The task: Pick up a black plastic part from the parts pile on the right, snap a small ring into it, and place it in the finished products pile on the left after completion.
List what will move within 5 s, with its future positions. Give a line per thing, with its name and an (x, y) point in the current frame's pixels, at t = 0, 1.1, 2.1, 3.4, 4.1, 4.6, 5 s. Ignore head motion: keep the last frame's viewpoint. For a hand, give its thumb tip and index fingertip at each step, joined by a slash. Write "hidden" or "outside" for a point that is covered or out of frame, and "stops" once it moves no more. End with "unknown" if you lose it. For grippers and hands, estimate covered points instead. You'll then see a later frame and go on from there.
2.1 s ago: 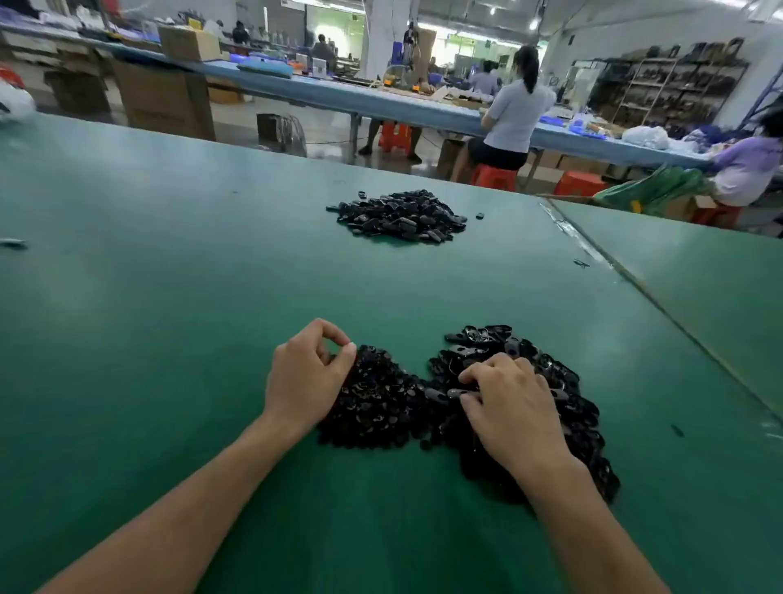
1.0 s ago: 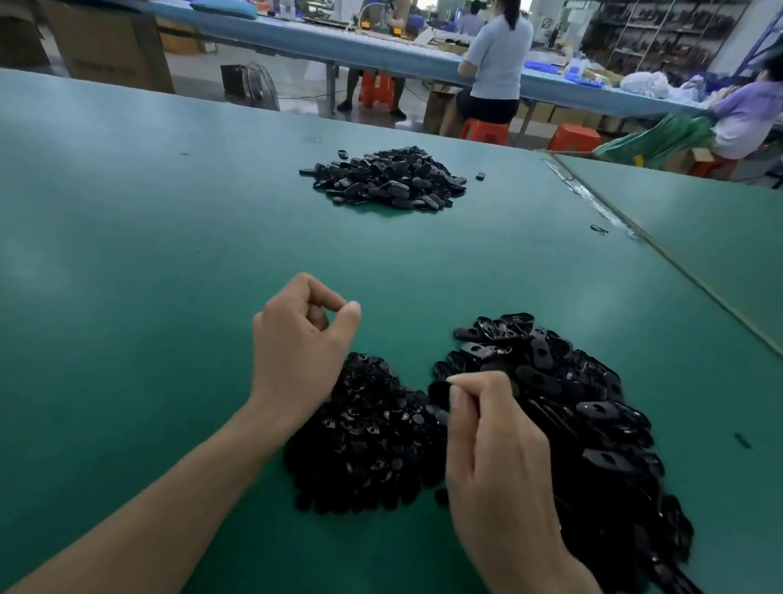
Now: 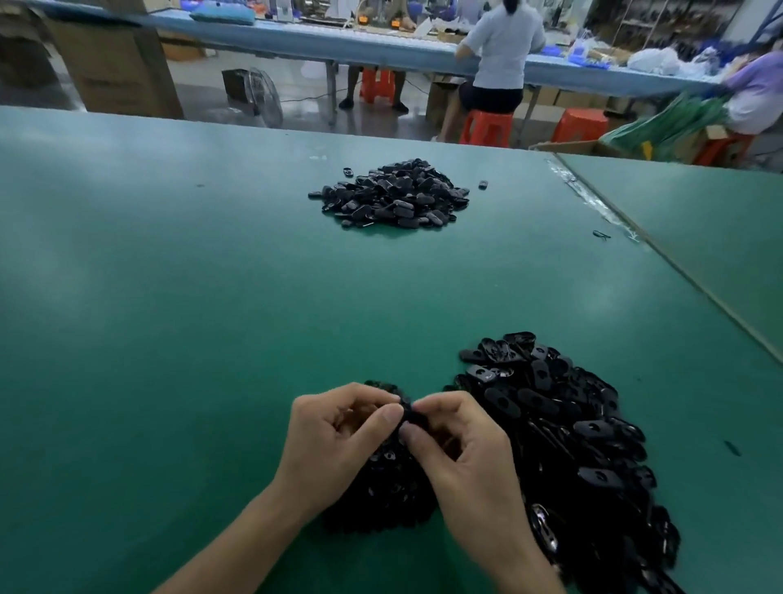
black oval plastic part: (410, 414) (384, 390) (373, 424) (354, 419) (363, 415) (361, 415) (363, 424)
small black ring: hidden hidden (414, 429) (365, 419) hidden hidden hidden
left hand: (396, 405)/(402, 401) (372, 371)/(373, 375) (362, 425)/(366, 406) (364, 427)/(361, 414) (362, 421)/(367, 404) (365, 427)/(369, 401) (370, 435)/(369, 413)
right hand: (399, 425)/(410, 406) (418, 405)/(414, 416) (405, 439)/(410, 414) (374, 427)/(358, 415) (374, 422)/(367, 409) (377, 426)/(371, 416) (378, 432)/(367, 420)

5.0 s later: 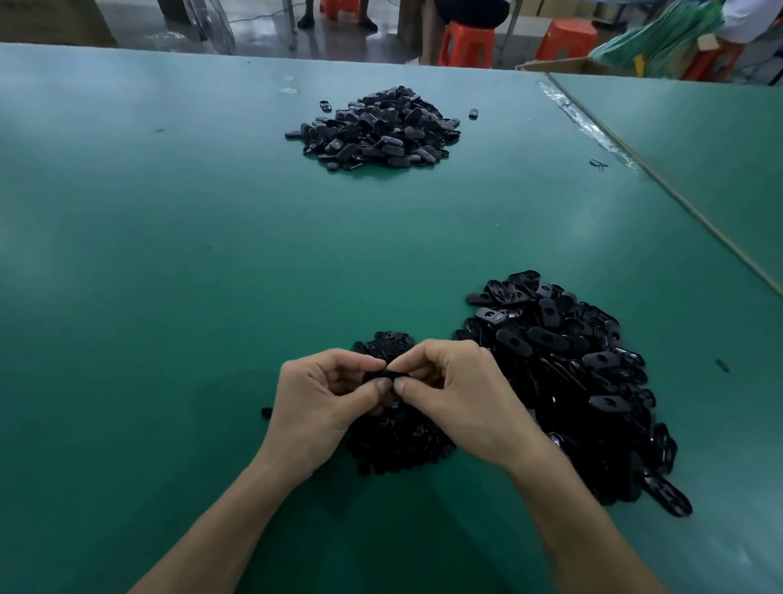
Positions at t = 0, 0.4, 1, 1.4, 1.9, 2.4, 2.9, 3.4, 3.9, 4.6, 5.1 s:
black oval plastic part: (383, 375) (372, 359) (334, 321) (378, 297) (363, 309) (370, 289) (347, 292) (394, 316) (308, 279) (301, 282) (301, 282)
black oval plastic part: hidden hidden hidden hidden hidden hidden hidden hidden hidden (442, 286) (378, 322)
left hand: (391, 385)/(389, 364) (374, 361)/(370, 350) (334, 318)/(327, 316) (370, 299)/(367, 296) (358, 306)/(356, 302) (366, 289)/(361, 284) (340, 299)/(334, 294) (390, 326)/(394, 314) (303, 291)/(296, 281) (334, 294)/(331, 299) (384, 329)/(377, 315)
right hand: (398, 381)/(386, 371) (404, 385)/(415, 334) (341, 414)/(392, 320) (374, 365)/(398, 302) (453, 360)/(491, 318) (446, 312)/(463, 281) (442, 312)/(434, 299) (402, 319)/(395, 317) (447, 315)/(438, 296) (454, 283)/(438, 265) (385, 328)/(372, 305)

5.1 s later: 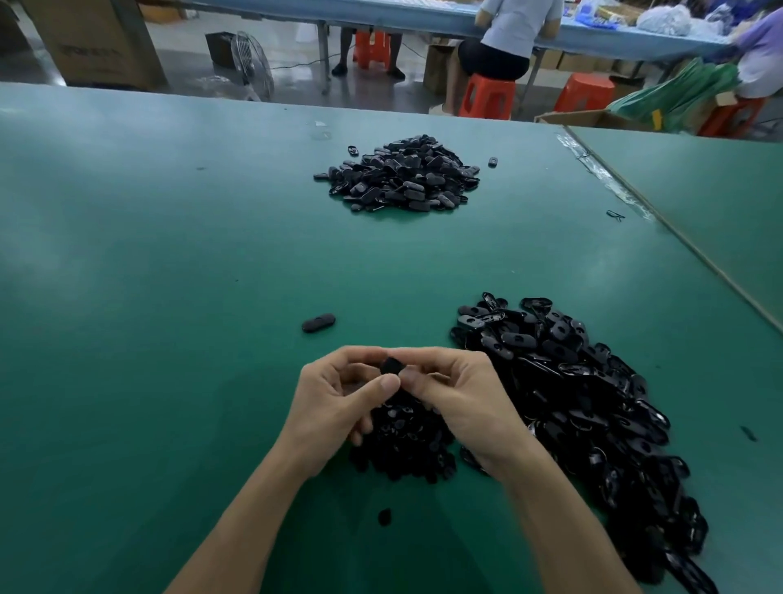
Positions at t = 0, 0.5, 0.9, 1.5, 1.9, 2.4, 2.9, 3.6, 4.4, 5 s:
black oval plastic part: (391, 367) (381, 367) (394, 370) (392, 367) (375, 375) (377, 364) (380, 371) (389, 369) (385, 376) (392, 376)
small black ring: hidden hidden hidden hidden hidden (424, 384) (415, 376) (398, 370) hidden hidden
left hand: (397, 376)/(391, 361) (389, 368)/(381, 375) (386, 375)/(386, 360) (382, 376)/(385, 360) (388, 370)/(387, 344) (386, 367)/(376, 347) (382, 371)/(374, 349) (385, 374)/(389, 362) (393, 381)/(386, 368) (394, 387)/(394, 365)
right hand: (397, 374)/(387, 351) (401, 373)/(393, 370) (412, 375)/(413, 357) (415, 396)/(410, 395) (425, 384)/(425, 390) (429, 390)/(418, 374) (415, 382)/(416, 376) (403, 371)/(398, 369) (405, 374)/(390, 369) (403, 381)/(399, 374)

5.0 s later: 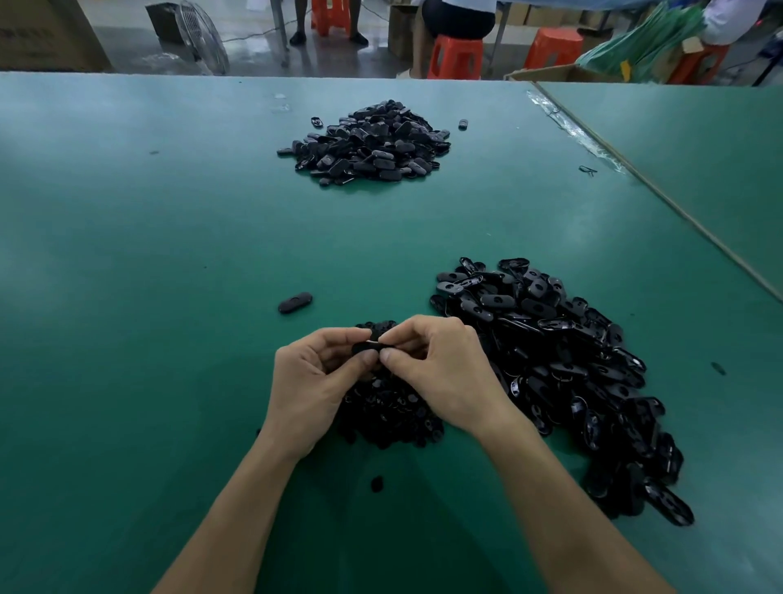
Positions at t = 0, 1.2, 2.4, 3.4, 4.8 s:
black oval plastic part: (371, 347) (316, 314) (308, 311) stops
black oval plastic part: hidden (452, 345) (452, 344) (362, 328) (379, 334)
left hand: (376, 358)/(374, 336) (319, 310)/(315, 300) (362, 314)/(358, 332) (355, 329)/(358, 317) (377, 345)/(375, 332)
right hand: (385, 352)/(380, 345) (454, 345)/(452, 329) (441, 345)/(449, 344) (384, 369)/(391, 351) (396, 334)/(388, 324)

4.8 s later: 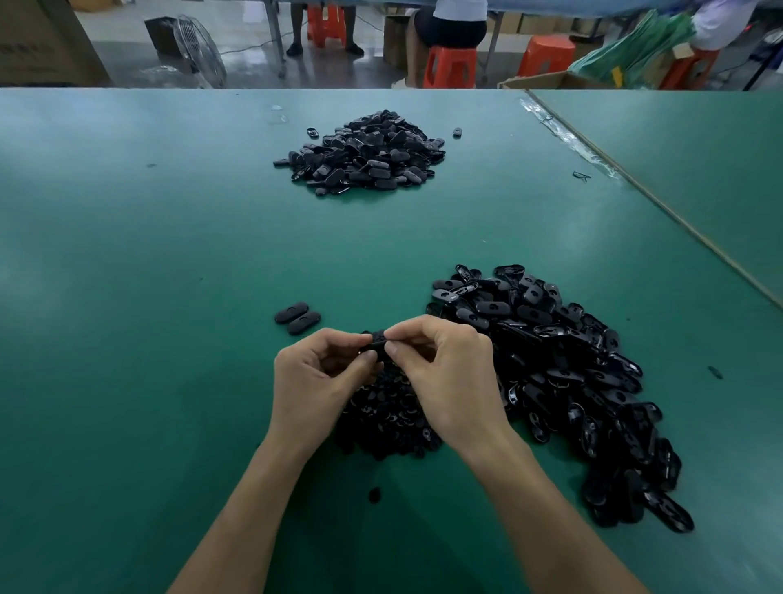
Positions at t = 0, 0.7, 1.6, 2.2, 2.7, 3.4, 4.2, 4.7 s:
right hand: (392, 344)/(384, 334) (392, 353)/(384, 350) (389, 349)/(378, 348) (390, 353)/(379, 335) (392, 355)/(381, 343) (391, 351)/(381, 339) (391, 345)/(400, 330) (395, 343)/(388, 327)

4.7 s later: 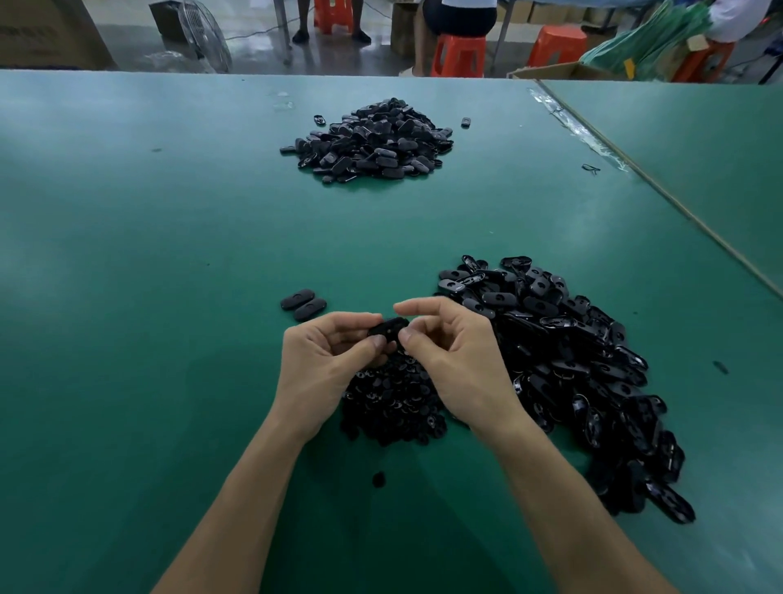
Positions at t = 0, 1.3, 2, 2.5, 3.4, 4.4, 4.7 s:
black oval plastic part: (388, 328) (380, 335) (392, 340) (342, 314) hidden (311, 315) (311, 315)
black oval plastic part: hidden hidden hidden hidden (475, 307) (437, 302) (399, 313)
left hand: (382, 341)/(383, 322) (389, 343)/(386, 328) (393, 352)/(390, 336) (342, 319)/(337, 308) (348, 311)/(344, 321) (384, 321)/(381, 316) (399, 328)/(400, 323)
right hand: (401, 330)/(394, 314) (402, 335)/(401, 339) (403, 343)/(397, 336) (429, 328)/(416, 299) (467, 314)/(477, 290) (440, 316)/(448, 296) (397, 337)/(412, 314)

